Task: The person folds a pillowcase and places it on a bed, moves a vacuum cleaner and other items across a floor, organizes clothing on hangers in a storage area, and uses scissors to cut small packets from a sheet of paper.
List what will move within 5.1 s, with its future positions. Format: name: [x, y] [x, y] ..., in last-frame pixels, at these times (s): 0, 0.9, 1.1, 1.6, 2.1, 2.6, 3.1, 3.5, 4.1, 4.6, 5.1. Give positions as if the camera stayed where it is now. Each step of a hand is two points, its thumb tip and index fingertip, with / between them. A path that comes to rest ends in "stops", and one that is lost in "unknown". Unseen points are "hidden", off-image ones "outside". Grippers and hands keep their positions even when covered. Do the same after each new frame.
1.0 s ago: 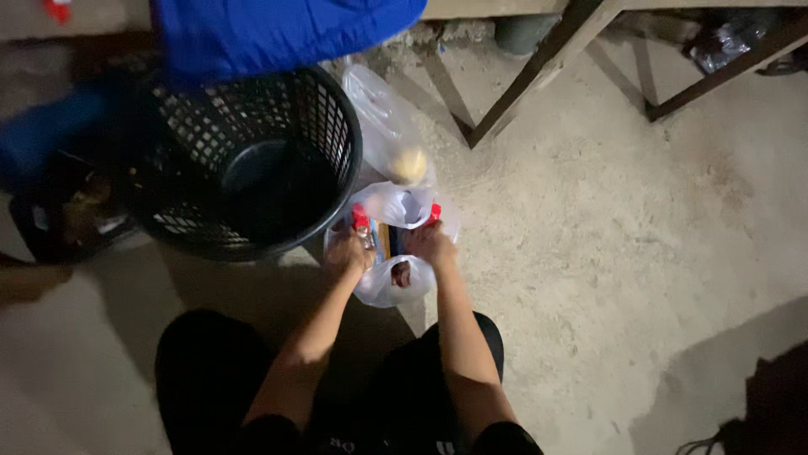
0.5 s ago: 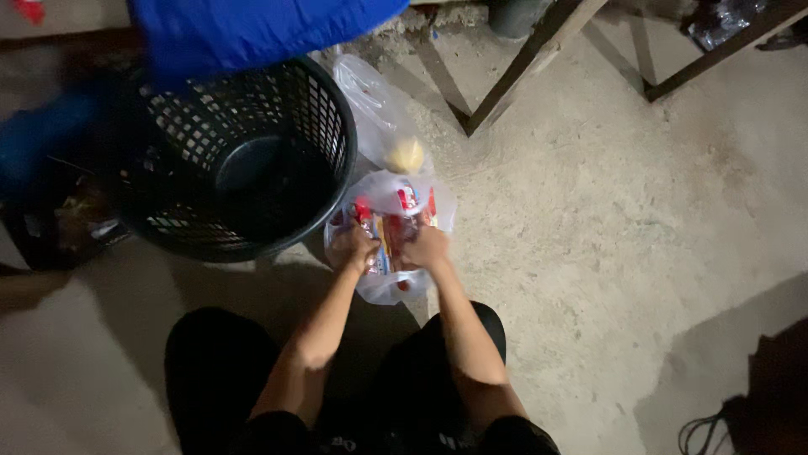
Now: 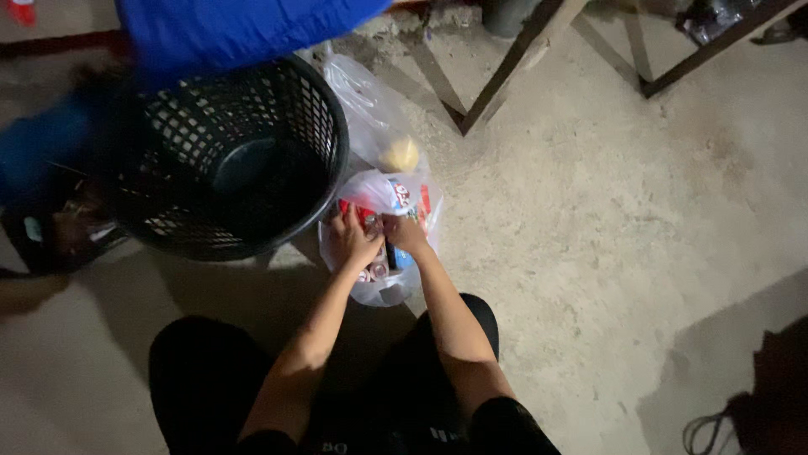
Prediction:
left hand: [382, 234]/[346, 198] [392, 254]/[376, 210] [389, 254]/[375, 213] [388, 253]/[374, 214] [389, 253]/[372, 210] [387, 252]/[371, 215] [387, 251]/[372, 214] [389, 253]/[373, 214] [386, 253]/[375, 213] [392, 251]/[377, 212] [397, 259]/[393, 249]
right hand: [381, 225]/[377, 216] [400, 215]/[411, 212] [393, 222]/[430, 190] [392, 247]/[425, 207] [377, 209]/[389, 196] [401, 215]/[410, 217] [397, 222]/[401, 209] [386, 230]/[404, 206] [390, 224]/[404, 217] [379, 234]/[394, 235] [389, 220]/[391, 201]

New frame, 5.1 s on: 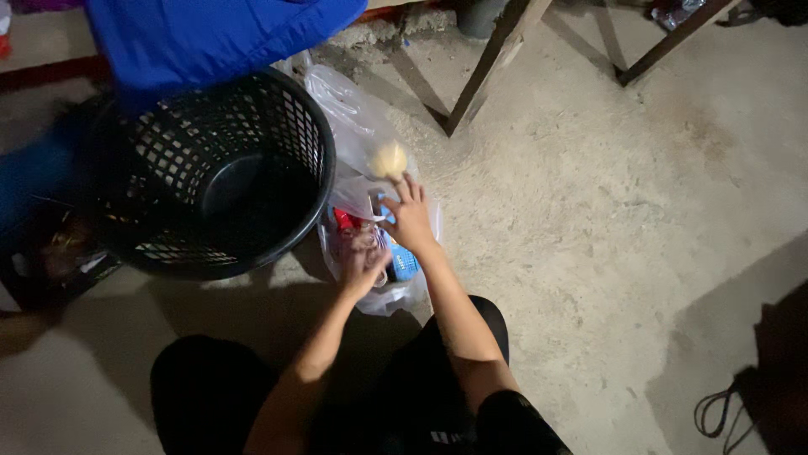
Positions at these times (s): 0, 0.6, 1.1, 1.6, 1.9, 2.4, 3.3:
translucent plastic bag of groceries: [380, 246] [386, 237] [389, 240] [402, 241] [430, 282] [587, 322] [602, 68]
red and clear snack packet: [357, 240] [355, 232] [356, 233] [372, 235] [403, 244] [579, 255] [590, 62]
left hand: [392, 262]/[387, 253] [379, 241]/[376, 228] [389, 257]/[381, 212] [393, 267]/[396, 257] [417, 263]/[421, 252] [595, 253]/[603, 246] [601, 58]/[603, 59]
right hand: [381, 223]/[382, 204] [390, 253]/[381, 239] [393, 231]/[392, 227] [403, 245]/[402, 244] [416, 260]/[423, 274] [579, 262]/[573, 282] [584, 61]/[580, 79]

